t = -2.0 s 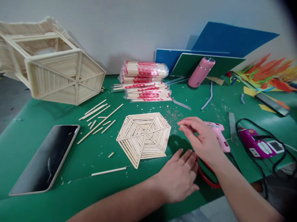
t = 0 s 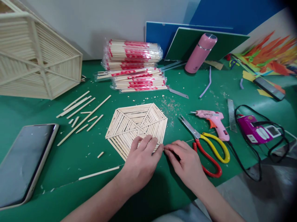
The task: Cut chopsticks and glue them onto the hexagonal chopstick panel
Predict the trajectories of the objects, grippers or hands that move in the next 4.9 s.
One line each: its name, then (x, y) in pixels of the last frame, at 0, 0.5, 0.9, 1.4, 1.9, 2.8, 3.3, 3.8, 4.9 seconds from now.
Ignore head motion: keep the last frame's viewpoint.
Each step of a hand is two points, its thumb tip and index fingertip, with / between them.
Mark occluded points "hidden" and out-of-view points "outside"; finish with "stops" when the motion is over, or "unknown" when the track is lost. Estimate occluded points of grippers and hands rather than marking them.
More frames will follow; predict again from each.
pink hot glue gun: (215, 119) (215, 119) (215, 119) (215, 119) (215, 119) (201, 150) (200, 154) stops
short cut chopstick piece: (164, 147) (163, 148) (163, 147) (162, 154) (160, 161) (160, 158) (160, 157) (161, 158) hidden
left hand: (156, 154)/(163, 147) (156, 153)/(163, 146) (156, 152)/(162, 146) (158, 156)/(164, 151) (155, 164)/(161, 161) (158, 162)/(161, 160) (157, 160)/(159, 160) (157, 160)/(160, 161) (156, 164)/(158, 166)
right hand: (169, 151)/(164, 150) (169, 151)/(165, 152) (169, 150)/(164, 151) (170, 156)/(167, 160) (213, 129)/(220, 122) (200, 168)/(194, 154) (201, 174)/(196, 156) (199, 172)/(195, 156) (198, 170)/(194, 157)

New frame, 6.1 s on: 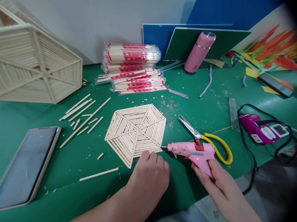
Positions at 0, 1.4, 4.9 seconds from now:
left hand: (160, 167)/(160, 172) (157, 175)/(159, 181) (154, 148)/(151, 153)

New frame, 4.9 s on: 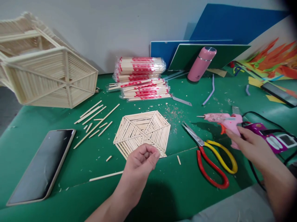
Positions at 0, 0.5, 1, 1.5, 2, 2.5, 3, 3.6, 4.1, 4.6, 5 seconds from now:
short cut chopstick piece: hidden hidden (165, 157) (168, 159) (171, 161) (178, 157) (177, 158) (178, 148) (168, 153) stops
left hand: (160, 152)/(157, 157) (165, 157)/(166, 162) (160, 167)/(165, 171) (162, 172)/(167, 178) (165, 172)/(170, 173) (178, 162)/(173, 156) (177, 164)/(178, 164) (171, 168)/(174, 170) (158, 157)/(164, 151) stops

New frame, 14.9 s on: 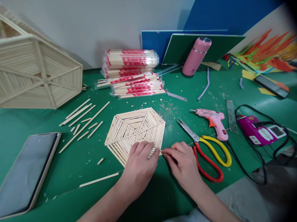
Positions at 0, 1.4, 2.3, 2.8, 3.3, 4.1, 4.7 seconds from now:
right hand: (166, 154)/(162, 153) (166, 155)/(162, 154) (167, 154)/(162, 153) (176, 158)/(171, 151) (225, 147)/(230, 140) (167, 155)/(164, 156) (166, 153)/(165, 156)

